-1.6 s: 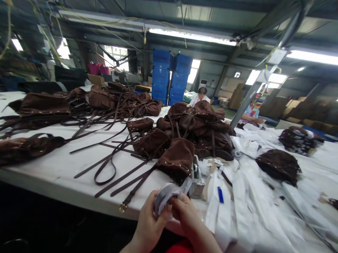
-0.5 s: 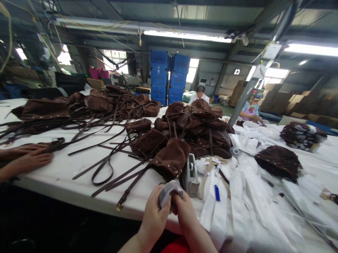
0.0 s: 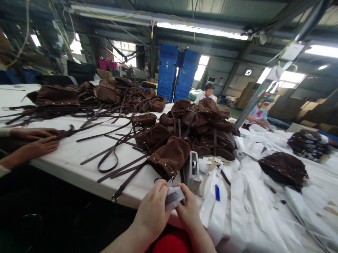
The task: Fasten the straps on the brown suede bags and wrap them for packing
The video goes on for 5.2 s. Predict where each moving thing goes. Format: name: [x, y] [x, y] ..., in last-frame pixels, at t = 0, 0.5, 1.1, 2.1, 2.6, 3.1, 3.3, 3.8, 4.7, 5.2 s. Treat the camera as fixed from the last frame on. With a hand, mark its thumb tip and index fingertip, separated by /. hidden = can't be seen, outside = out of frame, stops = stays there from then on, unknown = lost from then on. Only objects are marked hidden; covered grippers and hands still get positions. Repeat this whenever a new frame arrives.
coiled strap in white wrap: [174, 196] [167, 190] [148, 176] [153, 188] [156, 187] [160, 186] [161, 184] [162, 176] [170, 180] [172, 179]
small brown paper band: hidden hidden hidden hidden hidden hidden hidden [203, 175] [172, 194] [174, 192]
left hand: [168, 201]/[172, 193] [166, 194]/[168, 187] [146, 175]/[149, 172] [155, 187]/[153, 186] unknown
right hand: [173, 201]/[170, 194] [171, 187]/[168, 183] [184, 180]/[184, 177] [196, 200]/[194, 204] [228, 197]/[225, 201] [204, 182]/[204, 181] [203, 186]/[203, 183] [204, 174]/[201, 175] [169, 181]/[168, 187] [170, 179]/[172, 188]

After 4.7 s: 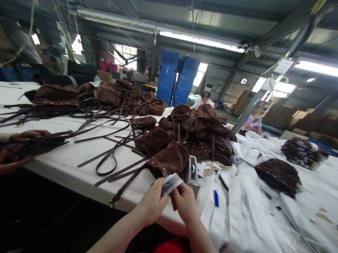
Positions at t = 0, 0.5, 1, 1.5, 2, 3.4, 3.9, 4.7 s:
coiled strap in white wrap: [171, 184] [173, 183] [170, 182] [170, 187] [171, 192] [172, 195] [171, 192] [178, 195]
small brown paper band: [173, 199] [175, 197] [169, 191] [172, 178] [177, 188] [174, 186] [176, 189] [179, 192]
left hand: [165, 195]/[170, 184] [164, 194]/[171, 181] [164, 189]/[171, 184] [172, 193]/[174, 192] [174, 197]/[175, 184] [170, 189]/[172, 187] [170, 194]/[173, 191] [173, 197]/[177, 188]
right hand: [171, 186]/[168, 192] [172, 184]/[173, 192] [175, 201]/[168, 195] [176, 188]/[175, 188] [176, 191]/[175, 182] [197, 178]/[197, 185] [194, 192]/[197, 200] [181, 197]/[178, 207]

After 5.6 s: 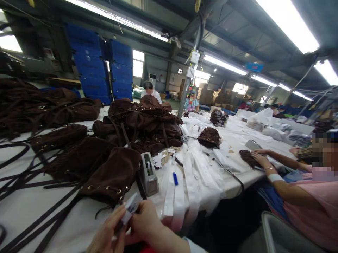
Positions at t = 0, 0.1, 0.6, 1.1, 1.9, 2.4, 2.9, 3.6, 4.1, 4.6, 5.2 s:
coiled strap in white wrap: [130, 209] [126, 214] outside outside [113, 223] [130, 198] stops
brown suede drawstring bag: [112, 175] [112, 175] [112, 175] [112, 179] [113, 177] [114, 173] [105, 178] [113, 175] stops
brown strap with gold buckle: [57, 221] [57, 221] [57, 221] [57, 221] [57, 221] outside outside [78, 252] [72, 244] stops
small brown paper band: [129, 213] [125, 219] [113, 246] outside hidden hidden hidden hidden hidden hidden hidden
white wrapping sleeve: hidden hidden hidden hidden hidden hidden [171, 195] [171, 195] [175, 192] [168, 192] outside
left hand: [123, 230]/[125, 213] [120, 233]/[121, 215] outside outside [92, 225]/[92, 215] outside outside outside unknown
right hand: [125, 216]/[122, 219] [126, 220]/[120, 224] [135, 219]/[136, 218] [121, 196]/[126, 199] [117, 237]/[116, 226] [131, 209]/[130, 202] outside/[107, 249] [150, 223]/[148, 226] [171, 175]/[174, 166] [162, 180]/[160, 184] outside

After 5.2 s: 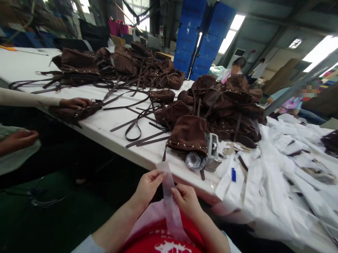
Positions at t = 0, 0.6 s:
brown strap with gold buckle: [164, 155] [153, 177]
white wrapping sleeve: [168, 190] [118, 196]
left hand: [166, 174]/[167, 175] [120, 191]/[116, 198]
right hand: [173, 187]/[175, 198] [149, 180]/[147, 180]

